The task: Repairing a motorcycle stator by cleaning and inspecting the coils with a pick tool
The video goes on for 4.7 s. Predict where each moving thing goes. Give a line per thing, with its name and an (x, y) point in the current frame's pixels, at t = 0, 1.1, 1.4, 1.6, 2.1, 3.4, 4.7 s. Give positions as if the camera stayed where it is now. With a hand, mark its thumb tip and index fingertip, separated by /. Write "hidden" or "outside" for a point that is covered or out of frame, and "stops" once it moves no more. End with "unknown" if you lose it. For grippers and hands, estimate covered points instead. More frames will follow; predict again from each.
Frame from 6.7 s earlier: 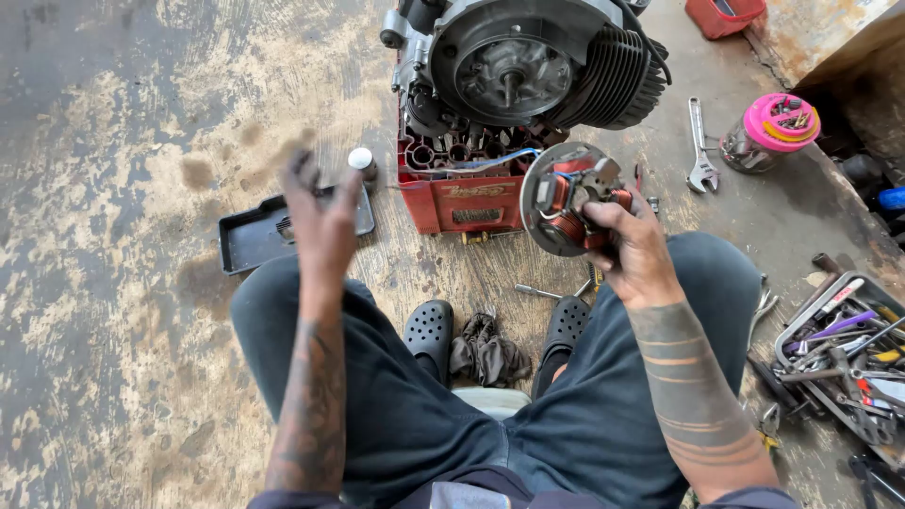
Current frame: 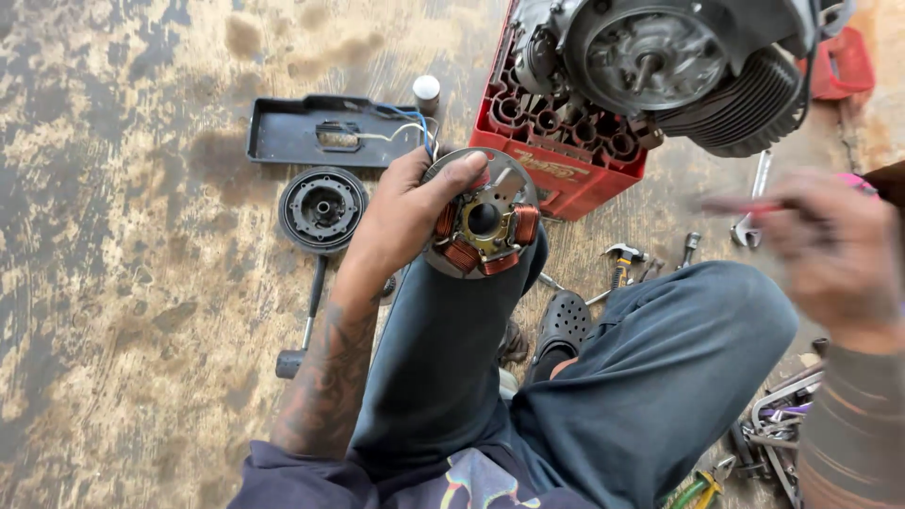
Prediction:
round stator plate with copper coils: (481, 216) (502, 202) (505, 196) (506, 191) (541, 213) (537, 210) (534, 208)
red toothbrush: (749, 206) (618, 231) (630, 219) (645, 203) (650, 233) (652, 215) (631, 242)
left hand: (481, 158)/(473, 185) (465, 147)/(449, 132) (470, 152)/(471, 150) (511, 218)/(467, 148) (559, 264)/(521, 172) (554, 265)/(518, 175) (549, 262)/(512, 173)
right hand: (776, 214)/(762, 203) (629, 222)/(651, 211) (635, 218)/(657, 205) (642, 211)/(667, 201) (663, 227)/(681, 210) (659, 219)/(678, 211) (644, 241)/(667, 223)

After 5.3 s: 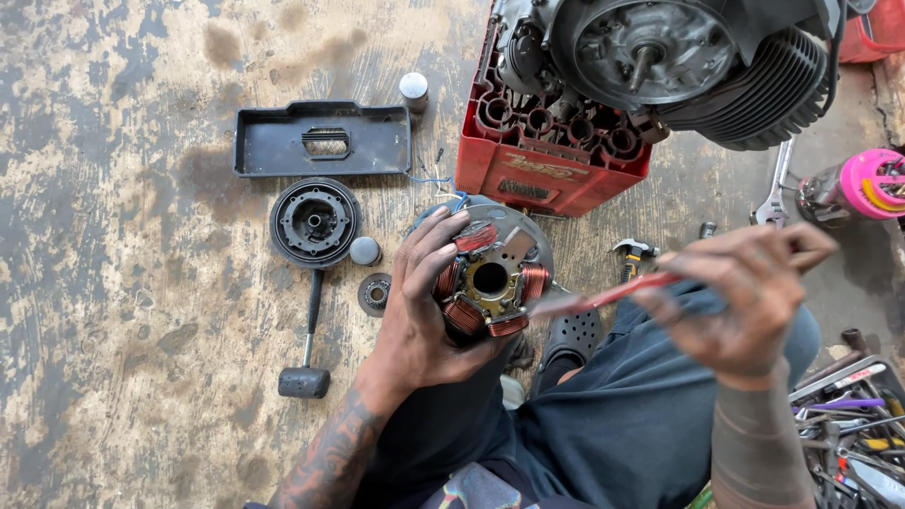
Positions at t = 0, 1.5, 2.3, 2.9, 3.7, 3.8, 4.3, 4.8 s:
red toothbrush: (617, 293) (631, 276) (606, 291) (617, 280) (620, 280) (599, 299) (611, 289) (622, 277)
left hand: (511, 333)/(454, 254) (516, 332)/(468, 242) stops

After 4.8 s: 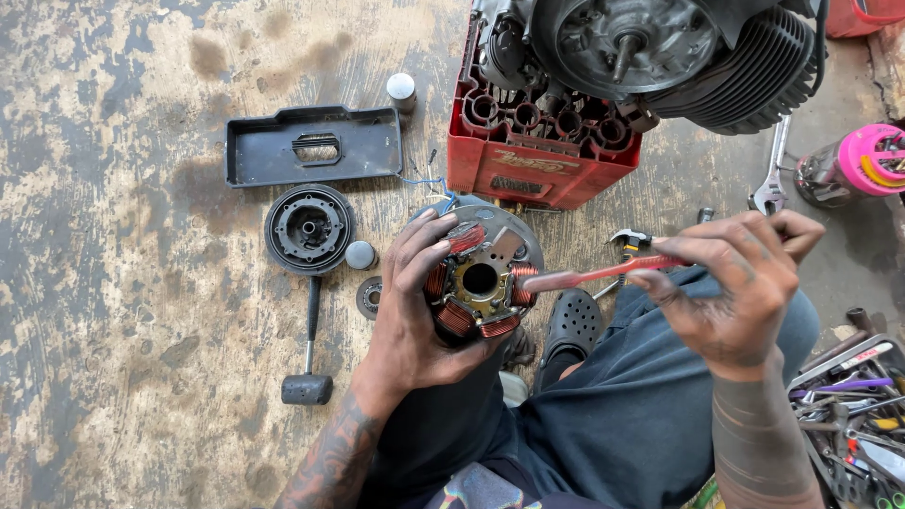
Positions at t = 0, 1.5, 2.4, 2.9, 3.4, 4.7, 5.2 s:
red toothbrush: (608, 273) (613, 272) (606, 276) (603, 279) (603, 280) (563, 320) (565, 317)
right hand: (623, 280)/(651, 255) (636, 276)/(660, 249) (628, 275)/(656, 249) (627, 281)/(652, 255) (620, 287)/(645, 260) (587, 315)/(609, 284) (587, 310)/(612, 282)

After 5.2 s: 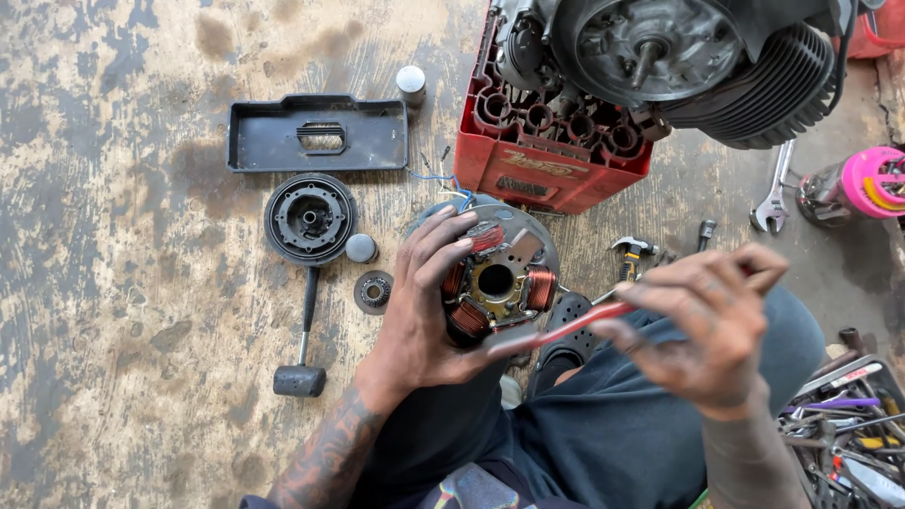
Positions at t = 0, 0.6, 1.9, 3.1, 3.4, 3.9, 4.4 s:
red toothbrush: (575, 325) (548, 323) (540, 250) (592, 232) (598, 231) (584, 243) (572, 249)
left hand: (512, 341)/(470, 245) (514, 336)/(459, 247) (510, 329)/(408, 258) (507, 331)/(419, 251) (509, 331)/(427, 242) (509, 329)/(443, 231) (513, 331)/(447, 236)
right hand: (598, 320)/(625, 292) (571, 321)/(597, 287) (564, 248)/(593, 228) (611, 229)/(641, 215) (614, 230)/(645, 217) (601, 239)/(633, 224) (593, 249)/(624, 228)

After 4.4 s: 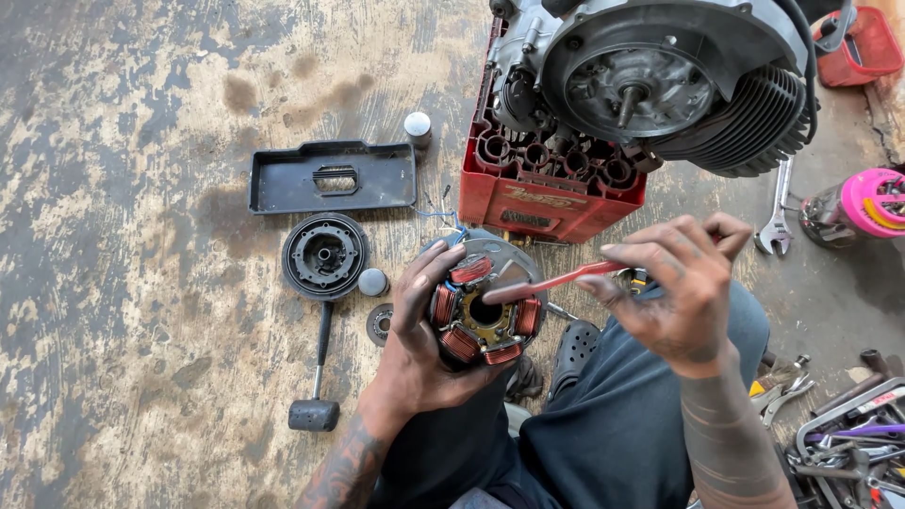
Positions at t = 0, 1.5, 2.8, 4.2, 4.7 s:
red toothbrush: (564, 277) (548, 289) (549, 254) (551, 251) (552, 232)
right hand: (583, 277)/(611, 256) (569, 285)/(594, 261) (522, 235)/(576, 216) (550, 218)/(595, 210) (552, 204)/(592, 196)

